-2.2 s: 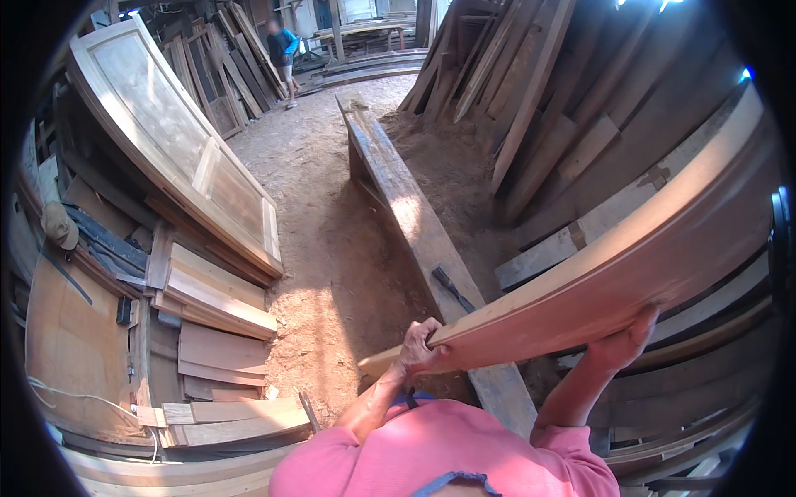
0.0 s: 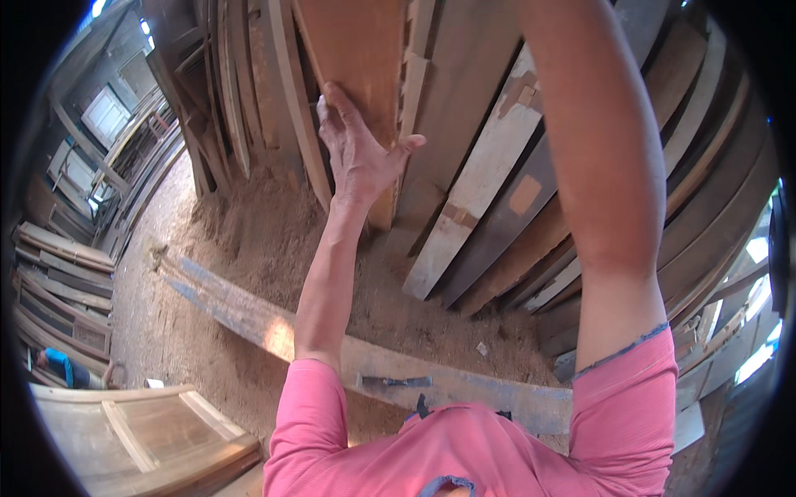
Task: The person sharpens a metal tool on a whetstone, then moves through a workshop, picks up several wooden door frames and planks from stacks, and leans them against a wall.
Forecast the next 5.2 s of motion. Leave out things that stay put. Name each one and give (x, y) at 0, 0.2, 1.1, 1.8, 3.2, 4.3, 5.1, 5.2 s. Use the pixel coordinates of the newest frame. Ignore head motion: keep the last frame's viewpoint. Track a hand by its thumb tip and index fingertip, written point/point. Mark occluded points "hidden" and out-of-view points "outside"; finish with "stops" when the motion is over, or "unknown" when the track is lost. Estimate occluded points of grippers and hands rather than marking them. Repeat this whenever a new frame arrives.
long wide brown plank: (354, 50) (364, 29) (399, 26) (382, 84) (362, 102) (457, 82) (351, 92) (353, 95)
left hand: (405, 129)/(319, 92) (399, 101)/(330, 62) (421, 131)/(400, 114) (403, 269)/(393, 255) (382, 131)/(350, 107) (360, 147)/(371, 136) (333, 101)/(339, 99) (352, 102)/(332, 93)

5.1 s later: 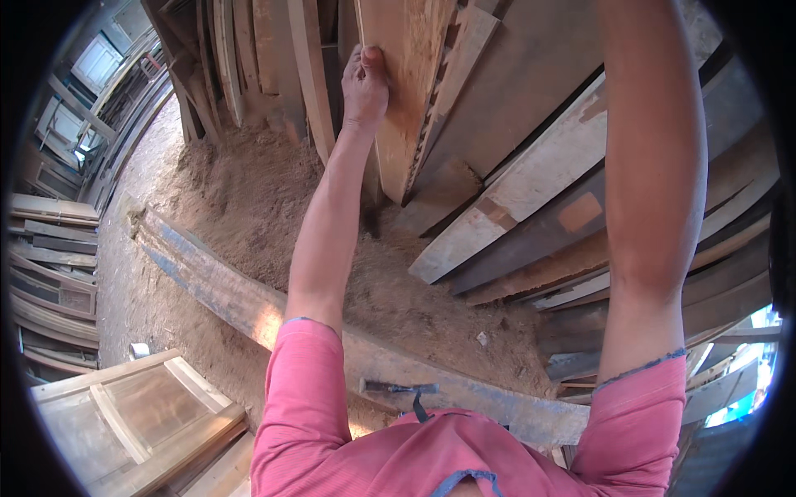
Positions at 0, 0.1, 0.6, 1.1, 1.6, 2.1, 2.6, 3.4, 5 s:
long wide brown plank: (404, 43) (407, 49) (410, 9) (432, 39) (455, 25) (435, 72) (422, 114) hidden hidden
left hand: (375, 52)/(378, 50) (405, 59)/(370, 39) (441, 66)/(379, 12) (456, 54)/(401, 5) (445, 106)/(422, 75) (433, 146)/(421, 133) (375, 320)/(373, 315) (463, 429)/(461, 419) (437, 427)/(432, 425)

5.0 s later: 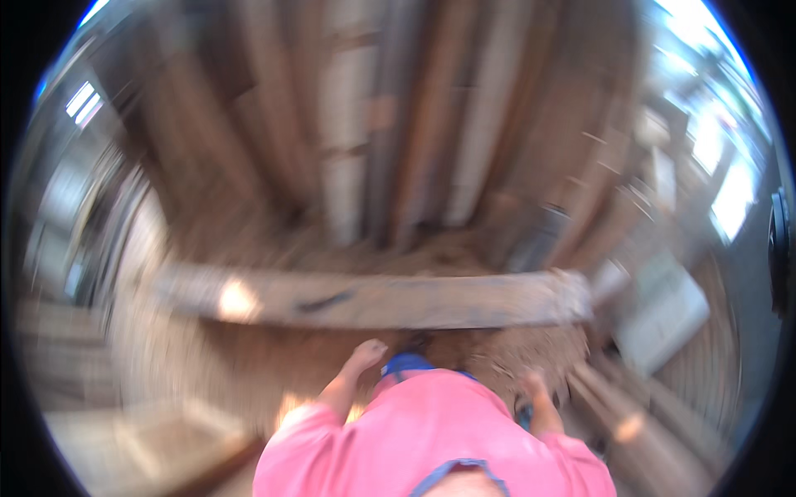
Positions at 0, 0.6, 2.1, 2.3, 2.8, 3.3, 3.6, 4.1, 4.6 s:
left hand: (381, 352)/(379, 355) (377, 446)/(388, 448) (302, 419)/(312, 418) (288, 408)/(300, 408) (278, 404)/(289, 406) (281, 404)/(292, 406) (288, 406)/(296, 407) (265, 399)/(278, 402) (231, 387)/(235, 392)
right hand: (521, 368)/(515, 371) (416, 341)/(418, 343) (251, 317)/(254, 305) (253, 325)/(251, 302) (249, 329)/(249, 303) (248, 328)/(252, 311) (250, 327)/(254, 310) (252, 322)/(260, 308) (284, 352)/(295, 359)

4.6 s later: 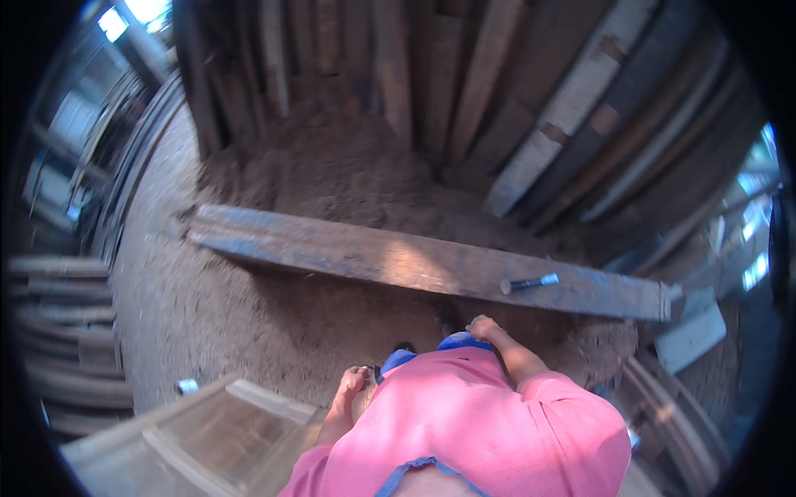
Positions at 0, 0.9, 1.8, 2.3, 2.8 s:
left hand: (366, 368)/(367, 372) (489, 289)/(488, 270) (584, 319)/(593, 308) (628, 318)/(631, 307) (604, 327)/(598, 317)
right hand: (464, 328)/(471, 335) (502, 387)/(500, 387) (531, 400)/(525, 402) (556, 413)/(550, 413) (618, 431)/(613, 432)

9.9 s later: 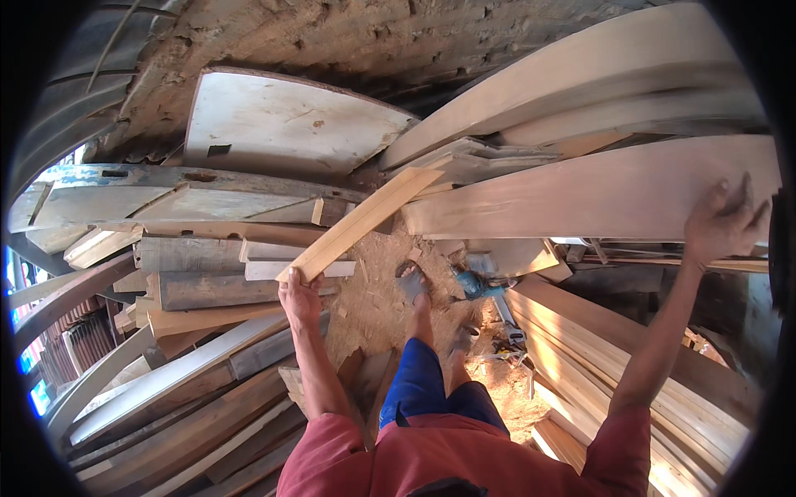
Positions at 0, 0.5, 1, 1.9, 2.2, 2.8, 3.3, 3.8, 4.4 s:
short thin yellowish board: (363, 220) (394, 254) (405, 371) (442, 460) (421, 471) (395, 408) (321, 363) (343, 343) (363, 323)
tall reddish-brown plank: (597, 193) (641, 187) (675, 180) stops
left hand: (291, 270)/(295, 264) (301, 297)/(309, 286) (307, 380)/(329, 368) (417, 482)/(415, 468) outside/(378, 486) (387, 384)/(395, 375) (308, 341)/(325, 347) (335, 334)/(353, 336) (358, 311)/(367, 320)
right hand: (726, 177)/(745, 175) (720, 179)/(747, 174) (468, 392)/(478, 370) (491, 481)/(463, 471) (473, 490)/(457, 479) (424, 463)/(420, 450) (396, 349)/(406, 335) (446, 208)/(454, 196) (421, 204)/(425, 195)

